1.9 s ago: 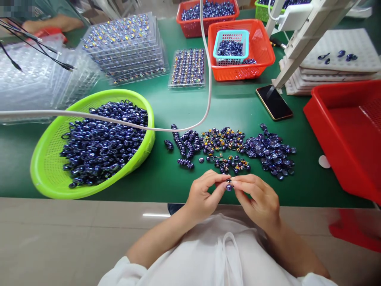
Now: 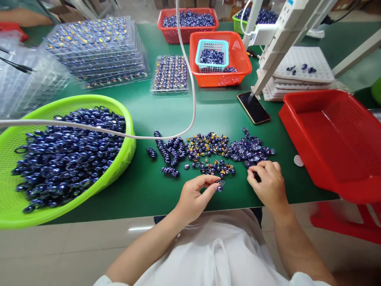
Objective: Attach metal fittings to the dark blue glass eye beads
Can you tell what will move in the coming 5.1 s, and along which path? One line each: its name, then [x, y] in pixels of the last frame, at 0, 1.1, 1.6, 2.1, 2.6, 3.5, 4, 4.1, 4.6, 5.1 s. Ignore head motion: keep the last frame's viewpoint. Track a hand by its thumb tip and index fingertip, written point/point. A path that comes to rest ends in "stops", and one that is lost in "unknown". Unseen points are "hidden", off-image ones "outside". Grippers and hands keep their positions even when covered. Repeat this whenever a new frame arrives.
dark blue bead with metal ring fitting: [220, 187] [210, 187] [213, 187] [214, 192] [215, 187] [213, 196] [214, 194] [214, 194] [207, 194] hidden
dark blue bead cap: [252, 172] [211, 181] [212, 182] [212, 186] [212, 180] [217, 188] hidden hidden hidden hidden
left hand: [218, 185]/[221, 181] [209, 184]/[211, 178] [208, 186]/[214, 180] [210, 190]/[215, 185] [210, 189]/[214, 179] [214, 189]/[212, 192] [222, 203]/[225, 186] [222, 203]/[225, 188] [214, 204]/[213, 185] [105, 153]/[90, 142]
right hand: [251, 171]/[249, 171] [215, 186]/[213, 181] [217, 185]/[214, 181] [214, 188]/[210, 183] [219, 186]/[214, 180] [216, 191]/[212, 186] [216, 198]/[212, 197] [216, 199]/[212, 200] [208, 196]/[202, 196] [234, 169]/[231, 164]

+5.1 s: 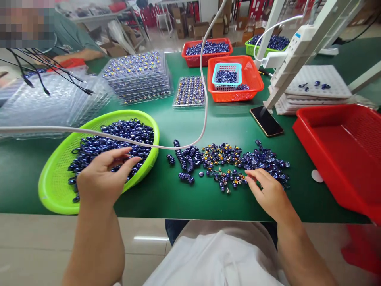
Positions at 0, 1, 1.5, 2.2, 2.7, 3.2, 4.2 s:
dark blue bead with metal ring fitting: hidden [228, 188] [226, 188] [238, 188] [235, 195] [227, 198] [225, 193]
left hand: [138, 157]/[128, 147] [227, 195]/[226, 185] [224, 188]/[224, 188] [229, 193]/[231, 181] [233, 197]/[229, 191] [230, 205]/[228, 201] [215, 191]/[219, 187]
right hand: [248, 179]/[244, 174] [236, 188]/[232, 186] [234, 194]/[227, 191] [242, 185]/[239, 183] [240, 188]/[235, 186] [230, 206]/[223, 201] [231, 197]/[229, 198]

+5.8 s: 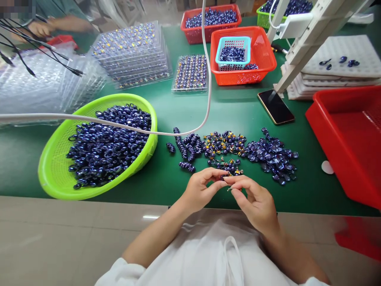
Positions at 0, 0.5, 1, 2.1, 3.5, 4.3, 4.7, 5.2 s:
dark blue bead with metal ring fitting: [227, 181] [229, 184] [229, 184] [226, 181] [230, 180] [229, 185] [227, 191] [232, 189]
left hand: [226, 183]/[228, 175] [230, 190]/[235, 181] [231, 189]/[234, 181] [225, 180]/[226, 176] [230, 183]/[233, 177] [233, 191]/[234, 184] [228, 184]/[230, 183] [231, 186]/[233, 182]
right hand: [235, 190]/[233, 190] [234, 183]/[234, 184] [233, 183]/[234, 189] [232, 183]/[230, 181] [235, 183]/[235, 183] [231, 186]/[236, 186] [242, 194]/[230, 193] [239, 191]/[235, 188]

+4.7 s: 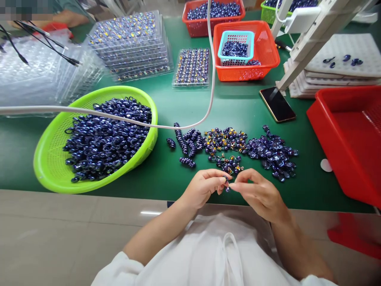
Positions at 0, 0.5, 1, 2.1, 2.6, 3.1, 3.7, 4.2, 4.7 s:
dark blue bead with metal ring fitting: [227, 187] [233, 185] [233, 185] [231, 184] [230, 184] [229, 185] [233, 185] [236, 184] [230, 177]
right hand: [242, 190]/[231, 188] [239, 187]/[236, 184] [238, 186]/[234, 183] [237, 183]/[231, 181] [236, 182]/[230, 182] [234, 182]/[231, 182] [234, 182]/[232, 182] [265, 167]/[262, 165] [266, 165]/[263, 163]

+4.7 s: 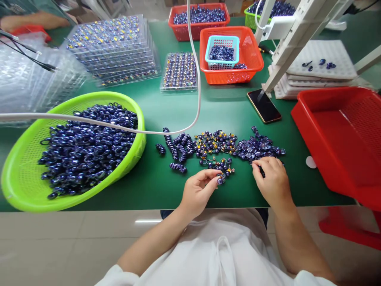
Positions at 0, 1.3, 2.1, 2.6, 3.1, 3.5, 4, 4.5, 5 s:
dark blue bead with metal ring fitting: [220, 180] [225, 188] [218, 182] [218, 181] [222, 183] [224, 184] [222, 191] [222, 190] [226, 184]
dark blue bead cap: [257, 166] [229, 183] [224, 178] [222, 180] [222, 177] [221, 180] [221, 184] hidden hidden
left hand: [219, 178]/[221, 175] [224, 187]/[228, 181] [219, 180]/[219, 176] [219, 180]/[219, 174] [219, 183]/[221, 174] [219, 188]/[222, 177] [218, 189]/[222, 182] [217, 188]/[223, 183] [223, 189]/[224, 177]
right hand: [255, 165]/[253, 164] [232, 181]/[229, 179] [227, 181]/[226, 175] [226, 185]/[223, 181] [225, 181]/[223, 177] [223, 183]/[222, 176] [222, 186]/[220, 179] [222, 185]/[219, 179] [231, 182]/[225, 177]

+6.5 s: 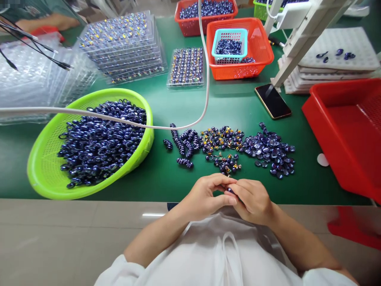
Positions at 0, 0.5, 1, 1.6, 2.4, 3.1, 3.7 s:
dark blue bead with metal ring fitting: [230, 191] [221, 186] hidden hidden hidden hidden hidden
dark blue bead with gold metal fitting: hidden hidden hidden [234, 165] [232, 186] [228, 180] [222, 178]
left hand: [240, 202]/[240, 186] [230, 197]/[229, 178] [125, 139]/[100, 124] [230, 180]/[236, 172] [231, 186]/[235, 186] [230, 184]/[232, 180] [215, 183]/[221, 171]
right hand: [231, 196]/[226, 192] [224, 190]/[216, 184] [251, 168]/[248, 159] [240, 162]/[235, 161] [232, 192]/[224, 176] [234, 183]/[230, 178] [228, 183]/[226, 184]

